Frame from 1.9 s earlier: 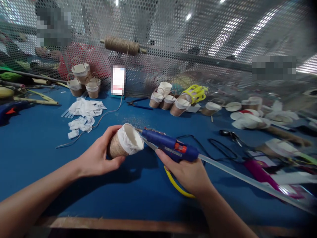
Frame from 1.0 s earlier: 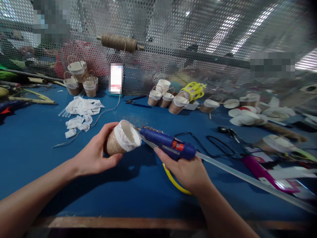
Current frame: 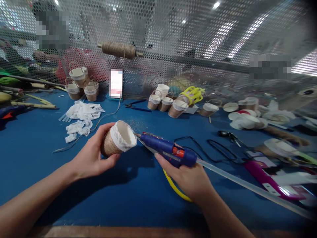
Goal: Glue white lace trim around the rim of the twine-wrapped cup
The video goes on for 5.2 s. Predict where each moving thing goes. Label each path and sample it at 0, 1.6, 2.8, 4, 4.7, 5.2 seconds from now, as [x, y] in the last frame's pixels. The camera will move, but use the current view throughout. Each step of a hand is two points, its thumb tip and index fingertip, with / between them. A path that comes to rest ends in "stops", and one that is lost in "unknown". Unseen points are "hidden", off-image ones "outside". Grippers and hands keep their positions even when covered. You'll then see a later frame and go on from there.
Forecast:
twine-wrapped cup with white lace trim: [119, 139] [121, 141] [123, 146] [123, 144] stops
blue hot glue gun: [169, 150] [174, 148] [166, 143] [165, 142] [175, 141] [161, 141]
left hand: [117, 152]/[117, 126] [118, 156]/[120, 129] [121, 163]/[125, 133] [124, 161]/[124, 132] [123, 158]/[123, 132] [126, 160]/[123, 130]
right hand: [160, 159]/[155, 156] [160, 154]/[160, 165] [155, 149]/[153, 160] [155, 148]/[154, 160] [162, 148]/[159, 156] [154, 148]/[151, 159]

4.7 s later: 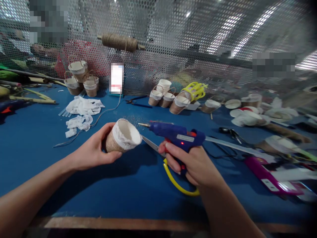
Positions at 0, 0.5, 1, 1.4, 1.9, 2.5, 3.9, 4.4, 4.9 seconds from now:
twine-wrapped cup with white lace trim: [123, 137] [122, 137] [123, 137] [123, 138] [121, 136] [122, 138] [122, 142] [123, 146] [122, 145]
blue hot glue gun: [177, 136] [162, 136] [166, 138] [165, 141] [172, 135] [162, 137] [168, 141] [172, 143] [171, 143]
left hand: [123, 152]/[123, 127] [126, 154]/[124, 125] [126, 154]/[123, 128] [125, 152]/[124, 129] [125, 152]/[120, 127] [128, 155]/[118, 128] [125, 164]/[128, 136] [123, 169]/[130, 138] [121, 168]/[128, 135]
right hand: [163, 142]/[160, 150] [155, 143]/[152, 154] [152, 144]/[151, 153] [152, 148]/[153, 155] [159, 142]/[155, 150] [151, 143]/[147, 154] [155, 148]/[155, 155] [158, 151]/[158, 158] [159, 152]/[160, 158]

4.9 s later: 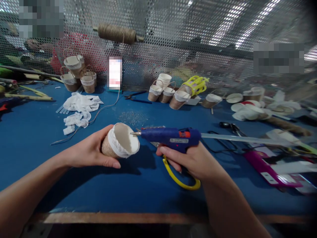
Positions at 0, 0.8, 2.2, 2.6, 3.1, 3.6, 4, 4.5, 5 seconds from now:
twine-wrapped cup with white lace trim: [120, 141] [121, 131] [122, 137] [120, 133] [121, 134] [120, 134] [119, 132] [117, 130] [116, 127]
blue hot glue gun: [171, 138] [163, 133] [167, 137] [175, 133] [168, 138] [168, 138] [170, 138] stops
left hand: [119, 164]/[127, 131] [125, 148]/[122, 123] [124, 154]/[124, 130] [125, 151]/[118, 126] [125, 150]/[118, 125] [125, 151]/[118, 126] [124, 149]/[116, 124] [122, 145]/[114, 121] [121, 143]/[112, 120]
right hand: [159, 147]/[159, 154] [152, 139]/[148, 149] [156, 146]/[156, 153] [160, 140]/[159, 147] [157, 149]/[154, 148] [159, 151]/[153, 145] stops

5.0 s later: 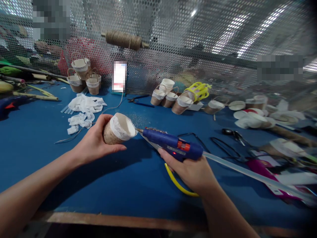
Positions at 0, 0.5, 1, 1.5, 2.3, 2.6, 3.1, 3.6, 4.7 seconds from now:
twine-wrapped cup with white lace trim: [119, 129] [118, 128] [118, 127] [124, 135] [125, 135] [124, 134] [126, 140] [126, 139] [124, 145]
blue hot glue gun: [173, 144] [172, 145] [175, 144] [171, 133] [171, 138] [166, 142] [173, 134] [167, 141] [176, 140]
left hand: [124, 145]/[116, 121] [123, 142]/[114, 119] [123, 142]/[113, 119] [127, 153]/[127, 126] [128, 150]/[128, 127] [127, 150]/[126, 128] [124, 158]/[131, 133] [127, 157]/[130, 134] [115, 150]/[132, 138]
right hand: [162, 154]/[156, 150] [161, 154]/[157, 151] [160, 152]/[161, 158] [164, 141]/[160, 152] [157, 144]/[154, 151] [155, 148]/[156, 155] [161, 142]/[159, 153] [156, 148]/[156, 154] [162, 147]/[159, 151]

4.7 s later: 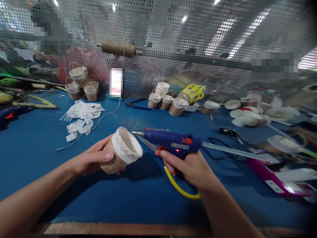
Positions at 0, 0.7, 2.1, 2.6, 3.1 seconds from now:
twine-wrapped cup with white lace trim: [122, 150] [123, 153] [123, 142] stops
blue hot glue gun: [172, 143] [170, 142] [164, 136] [159, 138] [163, 140]
left hand: [112, 156]/[129, 143] [114, 160]/[129, 143] [129, 158]/[122, 131] [130, 155]/[123, 131] [128, 154]/[122, 132]
right hand: [159, 150]/[157, 154] [158, 152]/[157, 157] [158, 144]/[153, 151] [154, 147]/[150, 154] [152, 147]/[151, 152]

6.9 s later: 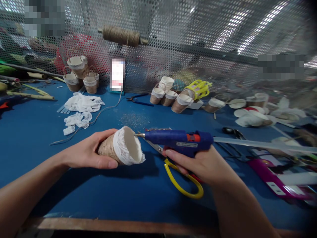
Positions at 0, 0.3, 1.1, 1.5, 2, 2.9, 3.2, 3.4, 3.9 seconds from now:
twine-wrapped cup with white lace trim: [122, 147] [122, 144] [122, 135] [124, 141] [124, 141] [126, 149] [123, 141] [121, 137] [120, 133]
blue hot glue gun: [179, 141] [175, 145] [183, 132] [170, 132] [169, 136] [168, 134] [173, 133] [171, 131] [176, 133]
left hand: [118, 164]/[128, 137] [118, 162]/[127, 133] [121, 154]/[120, 125] [125, 164]/[124, 131] [123, 166]/[126, 129] [122, 177]/[132, 138] [122, 166]/[127, 129] [124, 159]/[125, 129] [127, 153]/[121, 123]
right hand: [163, 152]/[178, 164] [163, 155]/[172, 164] [169, 142]/[166, 150] [160, 141]/[159, 151] [160, 146]/[158, 155] [159, 146]/[158, 154] [163, 145]/[162, 153] [162, 141]/[161, 150] [159, 141]/[158, 149]

